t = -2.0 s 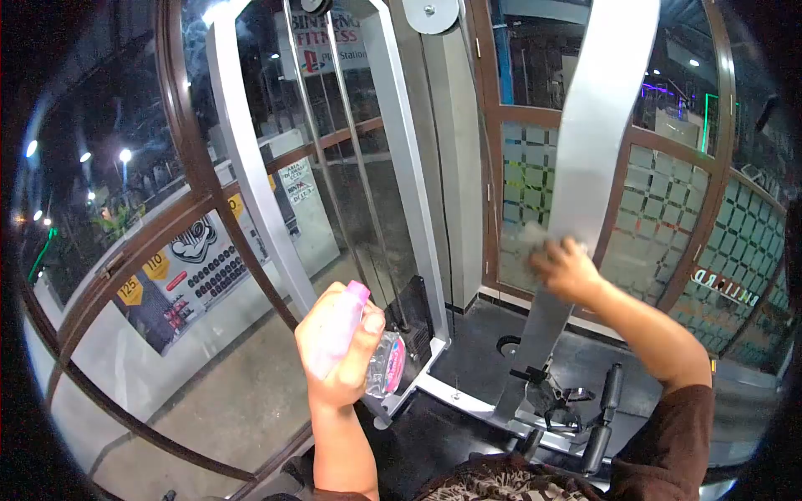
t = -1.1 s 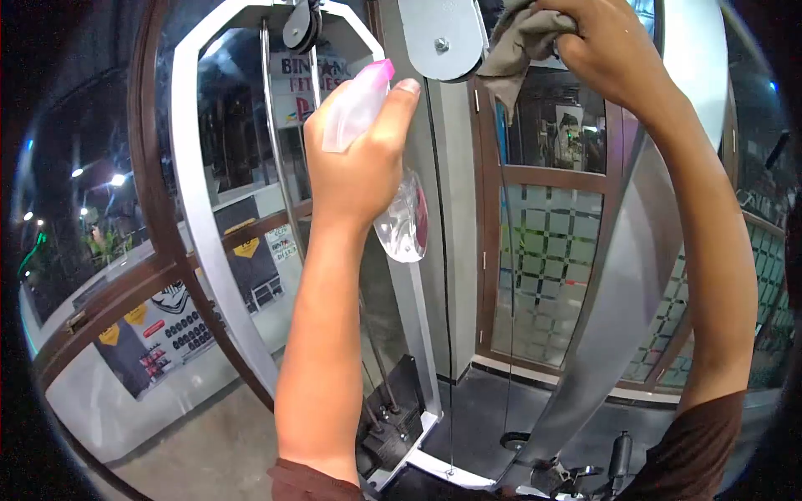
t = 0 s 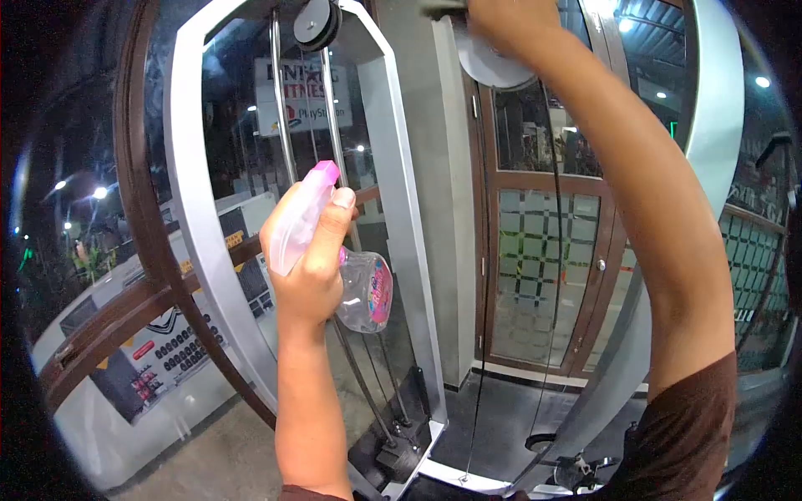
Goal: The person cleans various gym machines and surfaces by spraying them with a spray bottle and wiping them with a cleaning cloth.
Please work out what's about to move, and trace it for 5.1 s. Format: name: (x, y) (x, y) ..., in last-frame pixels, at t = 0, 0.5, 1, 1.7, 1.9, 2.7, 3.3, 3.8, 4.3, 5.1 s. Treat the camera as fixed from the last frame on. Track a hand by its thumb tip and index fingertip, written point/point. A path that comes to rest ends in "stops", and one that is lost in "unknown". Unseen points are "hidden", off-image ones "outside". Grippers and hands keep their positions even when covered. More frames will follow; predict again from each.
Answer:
clear spray bottle with pink nozzle: (341, 259) (329, 266) (331, 272) (331, 277) (333, 276) (324, 274) (308, 278) (312, 271) (313, 288) (311, 314)
gray-beige cleaning cloth: (445, 8) (484, 55) (498, 28) (501, 33) (501, 34) (448, 43) (489, 72) (520, 99) (511, 74) (488, 25)
left hand: (343, 193)/(344, 185) (328, 199)/(329, 178) (327, 204)/(328, 185) (325, 206)/(324, 187) (324, 204)/(322, 183) (312, 204)/(309, 176) (299, 213)/(302, 188) (296, 207)/(301, 180) (293, 230)/(302, 207) (290, 256)/(300, 226)
right hand: (462, 7)/(467, 3) (473, 100)/(476, 87) (529, 33)/(522, 18) outside (536, 39)/(530, 20) (462, 51)/(460, 36) outside (541, 112)/(540, 102) outside outside

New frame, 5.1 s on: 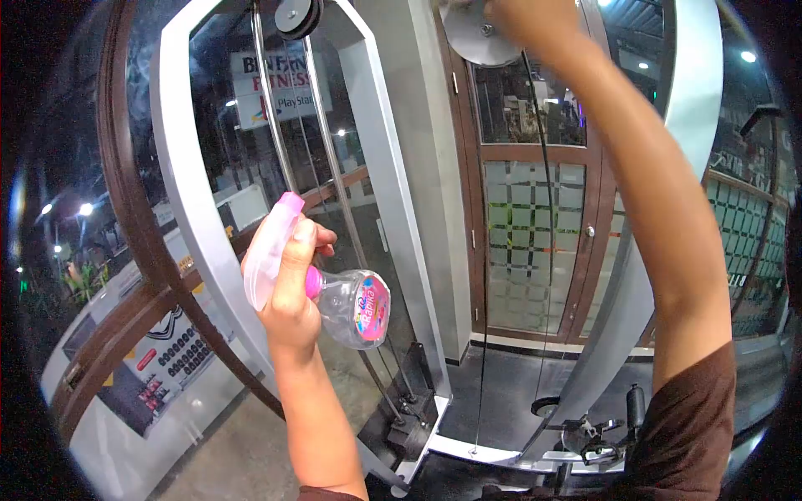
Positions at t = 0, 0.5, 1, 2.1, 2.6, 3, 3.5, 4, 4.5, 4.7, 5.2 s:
clear spray bottle with pink nozzle: (321, 283) (343, 274) (537, 192) (204, 320) (140, 259) (164, 363) (153, 362) (130, 398) (130, 415) (127, 419) (125, 432)
gray-beige cleaning cloth: (469, 6) (491, 72) (611, 119) (353, 209) (242, 155) (227, 209) (216, 277) (232, 299) (247, 318) (178, 200) (157, 137)
left hand: (298, 228)/(304, 201) (319, 203)/(322, 170) (537, 78)/(501, 60) (185, 260)/(176, 244) (142, 190)/(136, 210) (164, 334)/(156, 337) (147, 346)/(144, 343) (119, 388)/(118, 386) (113, 407)/(117, 402) (114, 411)/(117, 405) (111, 420)/(113, 417)
right hand: outside (508, 93)/(506, 84) (637, 126)/(625, 97) (354, 175)/(367, 158) (234, 123)/(256, 109) (174, 38)/(177, 32) (216, 274)/(208, 259) (169, 31)/(175, 18) (241, 326)/(241, 314) (181, 205)/(181, 194) (165, 36)/(172, 32)

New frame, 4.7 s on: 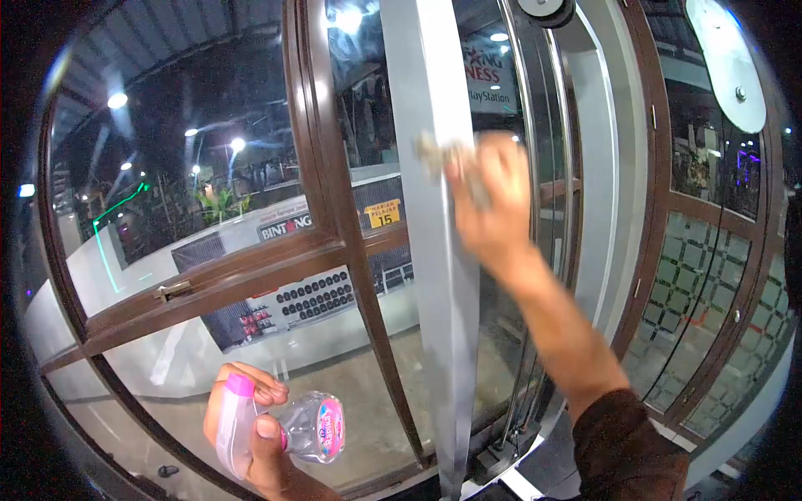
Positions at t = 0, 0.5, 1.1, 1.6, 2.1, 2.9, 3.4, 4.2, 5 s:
clear spray bottle with pink nozzle: (282, 426) (260, 429) (302, 377) (257, 365) (316, 318) (365, 381) (370, 449) (408, 465) (382, 486)
gray-beige cleaning cloth: (449, 160) (434, 73) outside outside outside (449, 54) (448, 116) (464, 413) (474, 271)
left hand: (270, 422)/(262, 394) (247, 416)/(242, 397) (288, 366)/(287, 343) (233, 358)/(235, 334) (305, 310)/(298, 294) (359, 384)/(337, 360) (394, 443)/(365, 422) (419, 446)/(410, 448) (384, 465)/(377, 467)
right hand: (452, 169)/(457, 155) outside outside outside outside (460, 81)/(458, 65) (465, 140)/(459, 119) (467, 426)/(462, 417) (459, 298)/(461, 285)

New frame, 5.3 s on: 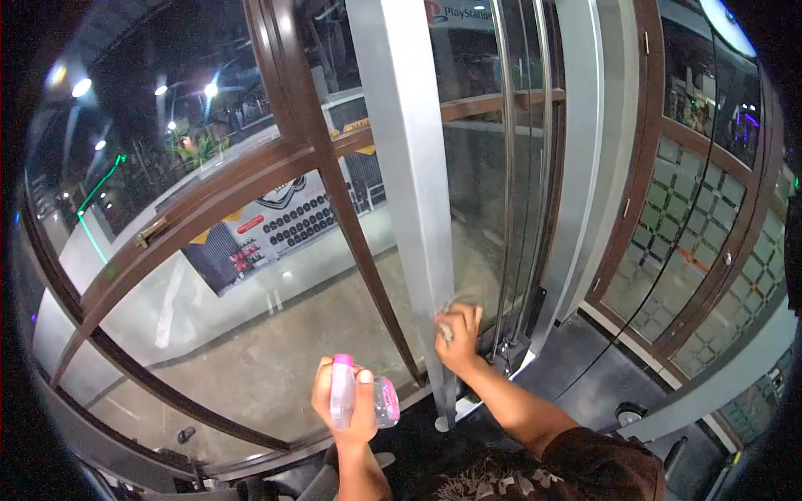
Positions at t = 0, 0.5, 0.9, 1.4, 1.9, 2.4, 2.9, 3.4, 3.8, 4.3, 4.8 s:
clear spray bottle with pink nozzle: (362, 396) (395, 424) (443, 443) (468, 429) (462, 433) (457, 432) (435, 453) (448, 469) (461, 459) (457, 466) (466, 457)
gray-beige cleaning cloth: (451, 318) (412, 59) (448, 377) (547, 437) (502, 326) (450, 331) (453, 355) (449, 398) (463, 367) (463, 420) (456, 365)
left hand: (362, 375)/(355, 377) (407, 407)/(398, 413) (452, 429)/(446, 436) (477, 412)/(470, 422) (471, 418)/(464, 426) (464, 419)/(459, 426) (440, 442)/(437, 448) (452, 459)/(449, 462) (464, 451)/(460, 452) (461, 457)/(457, 459) (471, 448)/(465, 451)
right hand: (439, 323)/(441, 314) (407, 52)/(404, 43) (452, 386)/(450, 382) (542, 431)/(538, 430) (505, 326)/(511, 302) (440, 341)/(439, 334) (449, 360)/(445, 354) (453, 404)/(447, 404) (459, 369)/(454, 362) (467, 420)/(460, 417) (456, 364)/(451, 359)

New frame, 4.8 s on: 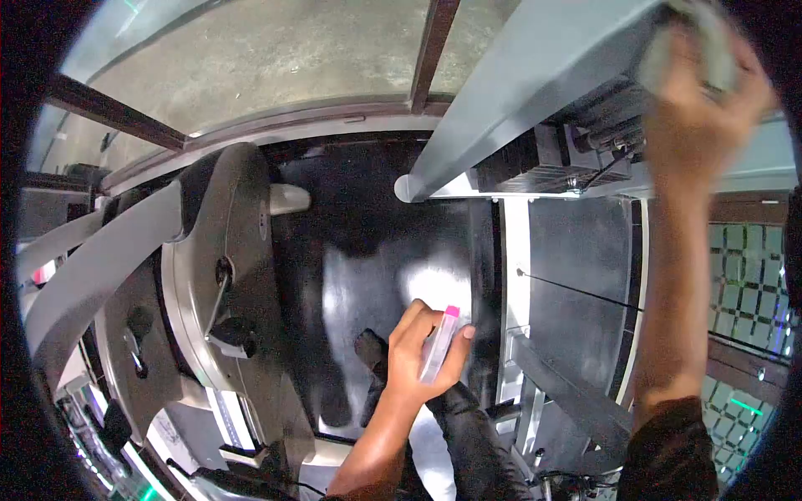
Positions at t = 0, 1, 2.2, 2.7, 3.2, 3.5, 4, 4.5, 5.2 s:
clear spray bottle with pink nozzle: (440, 346) (383, 328) (455, 252) (452, 237) (431, 248) (418, 262) (435, 279) (467, 308) (483, 289)
gray-beige cleaning cloth: (689, 48) (415, 194) (516, 300) (494, 268) (455, 169) (454, 186) (448, 231) (531, 188) (516, 202)
left hand: (469, 326)/(451, 328) (399, 317)/(388, 317) (471, 243)/(462, 244) (467, 225)/(459, 228) (445, 243)/(432, 245) (430, 255)/(417, 257) (445, 269)/(433, 270) (478, 295)/(463, 299) (494, 281)/(486, 279)
right hand: (687, 47)/(703, 16) (434, 216)/(427, 203) (532, 292)/(529, 286) (503, 264)/(505, 262) (462, 178)/(462, 162) (457, 196)/(456, 187) (452, 242)/(454, 239) (543, 185)/(539, 180) (533, 201)/(529, 198)

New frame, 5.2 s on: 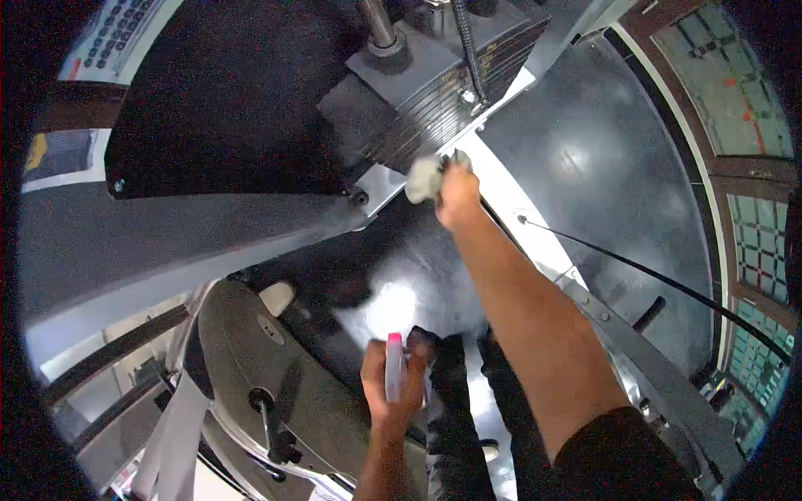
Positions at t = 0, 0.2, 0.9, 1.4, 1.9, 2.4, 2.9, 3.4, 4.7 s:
clear spray bottle with pink nozzle: (400, 371) (400, 398) (380, 422) (380, 474) outside hidden hidden hidden hidden
gray-beige cleaning cloth: (430, 177) (425, 149) (412, 148) (302, 127) (519, 392) outside hidden hidden hidden
left hand: (415, 348)/(402, 352) (418, 380)/(408, 386) (390, 398)/(381, 404) (384, 455)/(375, 459) outside unknown
right hand: (450, 158)/(446, 155) (434, 132)/(429, 128) (422, 141)/(409, 133) (333, 143)/(329, 119) (541, 354)/(527, 357) outside unknown

